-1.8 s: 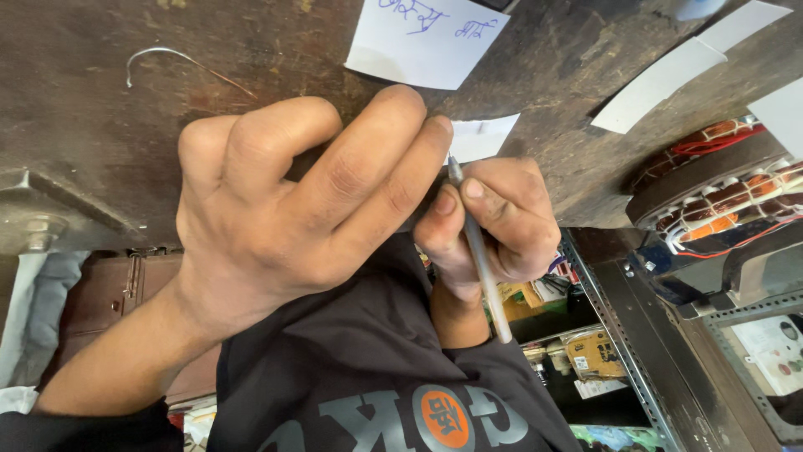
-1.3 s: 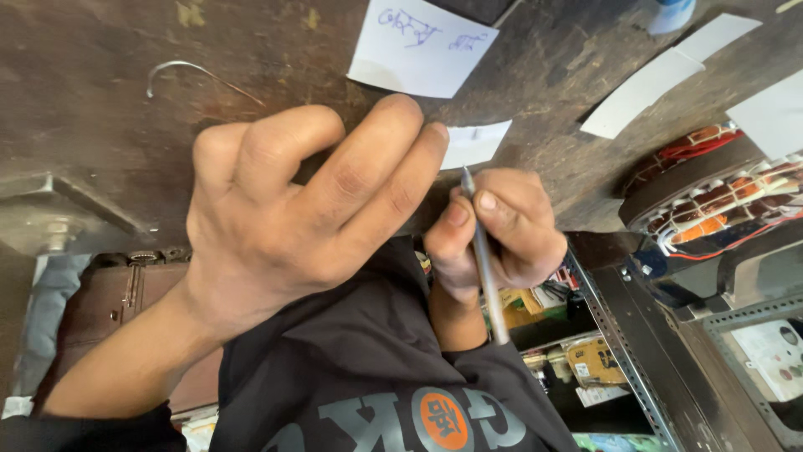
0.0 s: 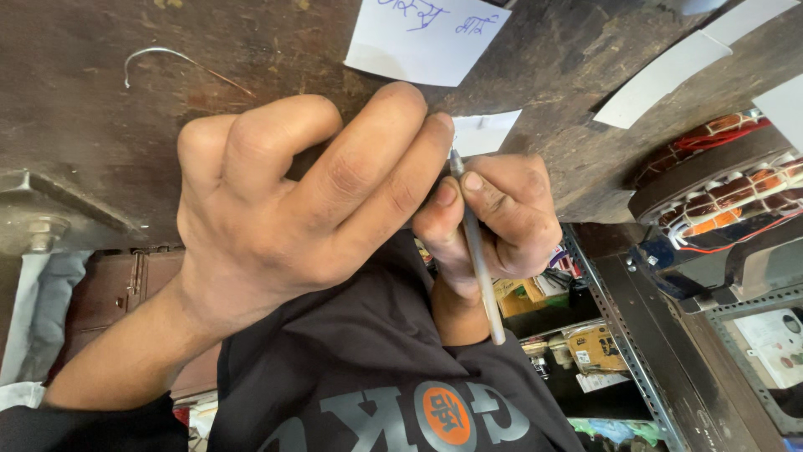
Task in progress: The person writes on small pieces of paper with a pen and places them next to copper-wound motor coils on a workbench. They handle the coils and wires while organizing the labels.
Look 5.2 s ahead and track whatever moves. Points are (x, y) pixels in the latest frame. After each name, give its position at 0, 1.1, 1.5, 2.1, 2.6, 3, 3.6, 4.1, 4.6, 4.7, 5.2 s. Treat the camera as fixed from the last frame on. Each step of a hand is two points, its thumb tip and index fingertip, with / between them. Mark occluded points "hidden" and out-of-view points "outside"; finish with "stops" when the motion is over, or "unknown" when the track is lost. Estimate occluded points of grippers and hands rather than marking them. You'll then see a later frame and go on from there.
translucent ballpoint pen: (477, 247) (480, 247) (473, 245) (472, 242) (516, 240) (511, 232) (509, 239) (508, 229) stops
small white paper slip with blue writing: (478, 134) (475, 132) (474, 127) (473, 124) (489, 128) (489, 122) (485, 127) (487, 115) (494, 116) (497, 113) (491, 119)
left hand: (427, 164)/(430, 102) (414, 163)/(421, 107) (430, 156)/(434, 97) (423, 154)/(430, 92) (387, 141)/(433, 99) (382, 149)/(432, 98) (397, 130)/(433, 106) (382, 145)/(427, 99) (389, 151)/(426, 102) (383, 151)/(425, 103) (381, 159)/(419, 111)
right hand: (436, 188)/(479, 184) (446, 185)/(485, 188) (435, 183)/(485, 186) (428, 183)/(465, 168) (492, 183)/(533, 176) (480, 165)/(524, 171) (478, 174)/(527, 173) (481, 165)/(512, 164) (484, 161)/(521, 161) stops

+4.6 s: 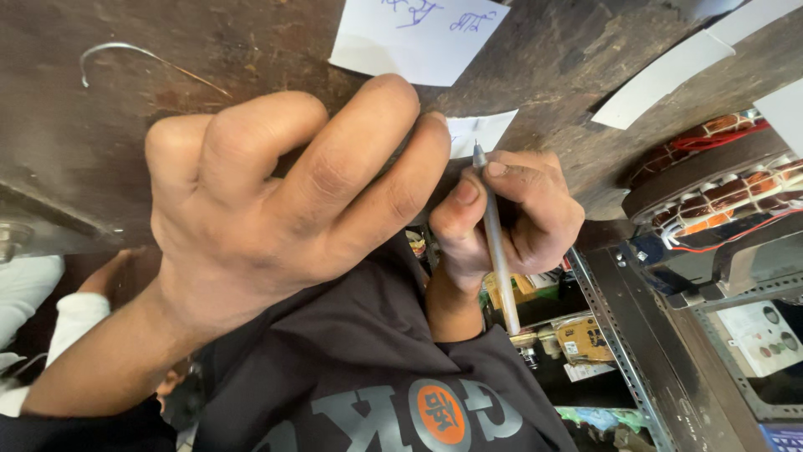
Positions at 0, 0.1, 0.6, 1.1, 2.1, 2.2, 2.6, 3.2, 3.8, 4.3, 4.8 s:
translucent ballpoint pen: (496, 239) (498, 237) (493, 237) (495, 242) (490, 234) (491, 231) (498, 229) (508, 232) (510, 231) (510, 229) (517, 222)
small white paper slip with blue writing: (473, 134) (476, 132) (470, 137) (468, 140) (462, 130) (464, 127) (469, 120) (480, 125) (477, 130) (481, 122) (479, 117)
left hand: (371, 167)/(407, 121) (365, 168)/(405, 122) (363, 175)/(399, 129) (355, 179)/(394, 138) (355, 170)/(391, 127) (349, 163)/(392, 118) (344, 157)/(393, 117) (354, 153)/(399, 117) (355, 155)/(404, 120) (352, 154)/(406, 117) (350, 147)/(408, 110)
right hand: (468, 173)/(505, 174) (470, 173)/(507, 172) (467, 173)/(502, 174) (467, 176)/(502, 180) (464, 168)/(494, 168) (468, 165)/(498, 165) (473, 161)/(502, 162) (487, 163)/(517, 164) (486, 164)/(519, 166) (485, 159)/(511, 162) (492, 151)/(529, 152)

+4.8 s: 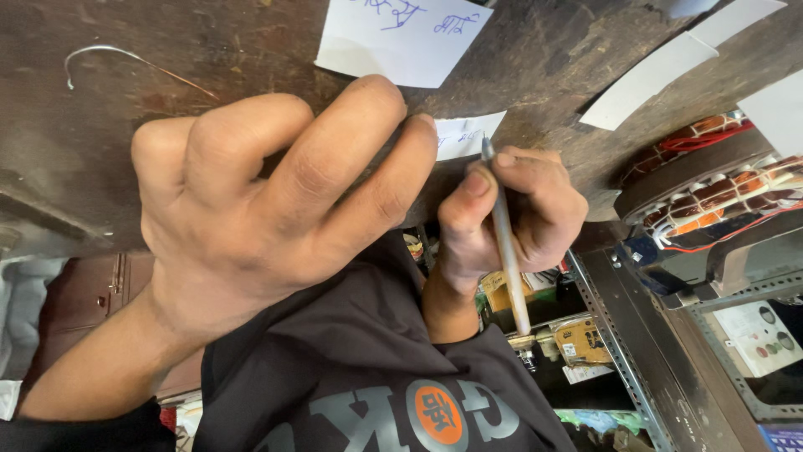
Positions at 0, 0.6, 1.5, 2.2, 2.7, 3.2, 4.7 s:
translucent ballpoint pen: (506, 235) (522, 271) (449, 237) (486, 303) (448, 370) outside (473, 325)
small white paper slip with blue writing: (462, 136) (458, 246) (346, 257) (319, 301) (252, 312) outside (393, 263)
left hand: (338, 163)/(392, 129) (323, 192)/(363, 181) (296, 193)/(290, 186) (267, 235)/(267, 238) (246, 245)/(241, 275) (441, 445)/(484, 440) (383, 209)/(413, 193)
right hand: (481, 166)/(518, 166) (506, 203)/(550, 206) (417, 163)/(441, 159) (469, 259)/(490, 251) (455, 341)/(477, 330) (453, 432)/outside (450, 284)/(485, 284)

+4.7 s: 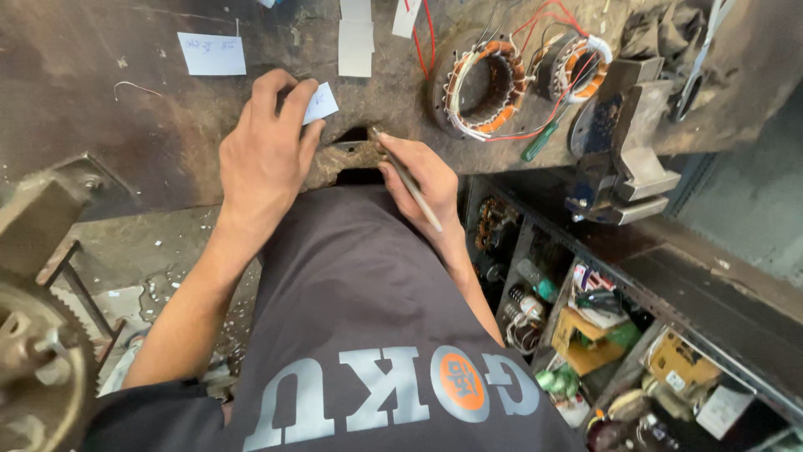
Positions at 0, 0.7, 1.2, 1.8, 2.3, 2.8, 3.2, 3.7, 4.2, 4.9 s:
translucent ballpoint pen: (409, 182) (366, 126) (410, 137) (463, 182) (465, 211) (475, 231) (530, 248) (360, 276) (327, 159) (312, 199)
small white paper slip with blue writing: (314, 104) (285, 100) (239, 57) outside stops
small white paper slip: (355, 49) (355, 49) (362, 55) (355, 97) (322, 108) (262, 107) (248, 100) (268, 89) (266, 106) (256, 108)
left hand: (319, 126)/(311, 80) (279, 121)/(267, 80) (335, 118)/(339, 58) (344, 105)/(336, 85) (312, 117)/(300, 88) (267, 119)/(236, 94) (243, 118)/(216, 79) (260, 116)/(244, 73) (268, 143)/(234, 89) (241, 137)/(228, 100)
right hand: (381, 164)/(385, 135) (368, 118)/(351, 92) (411, 135)/(398, 105) (455, 175)/(491, 158) (448, 210)/(457, 185) (466, 221)/(467, 185) (541, 265)/(567, 195) (348, 261)/(364, 205) (300, 125)/(299, 75) (278, 156)/(259, 129)

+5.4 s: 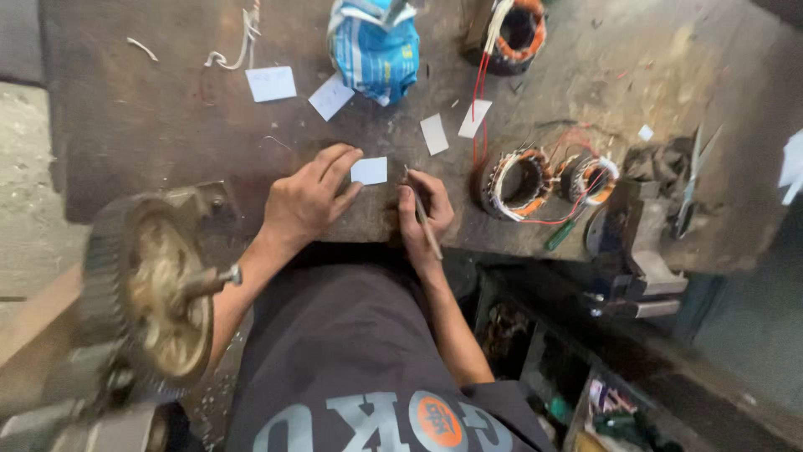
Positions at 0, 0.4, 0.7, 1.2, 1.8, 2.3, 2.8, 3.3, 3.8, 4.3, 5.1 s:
translucent ballpoint pen: (423, 215) (433, 197) (433, 192) (437, 193) (441, 196) (442, 198) (435, 215) (435, 207) (440, 196) (439, 187) (438, 188)
small white paper slip: (368, 171) (390, 150) (403, 142) (400, 139) (401, 135) (405, 141) (392, 187) (401, 167) (399, 141) stops
left hand: (356, 187)/(354, 154) (378, 164)/(376, 139) (379, 157)/(386, 140) (392, 146)/(386, 141) (387, 146)/(384, 142) (382, 157)/(384, 143) (379, 207)/(373, 175) (376, 186)/(379, 165) (385, 150)/(381, 148) (375, 157)/(374, 163) (379, 150)/(378, 152)
right hand: (403, 179)/(412, 160) (406, 180)/(417, 167) (410, 183)/(421, 174) (407, 187)/(422, 180) (413, 185)/(427, 182) (412, 182)/(422, 177) (401, 188)/(407, 178) (404, 195)/(412, 183) (410, 188)/(425, 182) (404, 182)/(424, 182) (406, 181)/(424, 179)

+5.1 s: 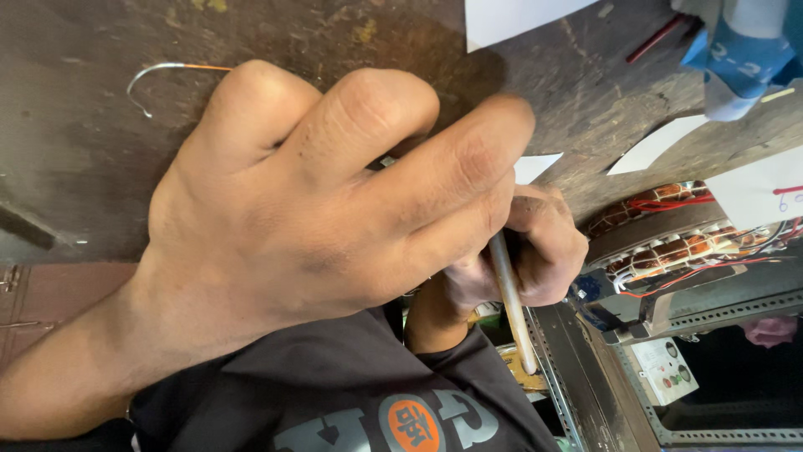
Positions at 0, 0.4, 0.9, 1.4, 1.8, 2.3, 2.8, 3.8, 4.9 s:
translucent ballpoint pen: (511, 293) (519, 291) (524, 284) (525, 287) (531, 274) (540, 262) stops
small white paper slip: (531, 167) (541, 165) (543, 158) (549, 149) (545, 148) (551, 131) (551, 120) (558, 119) (559, 119)
left hand: (435, 167)/(428, 167) (421, 168)/(416, 157) (418, 172)/(420, 160) (441, 165)/(441, 141) (441, 167)/(444, 128) (449, 154)/(454, 117) (456, 147)/(468, 99) (459, 152)/(452, 105) (456, 145)/(465, 100)
right hand: (463, 201)/(508, 207) (466, 204)/(509, 207) (463, 211)/(510, 202) (473, 201)/(526, 202) (507, 209)/(536, 208) (505, 203)/(561, 204) (485, 185)/(536, 182) (515, 185)/(553, 187) (514, 182)/(546, 184)

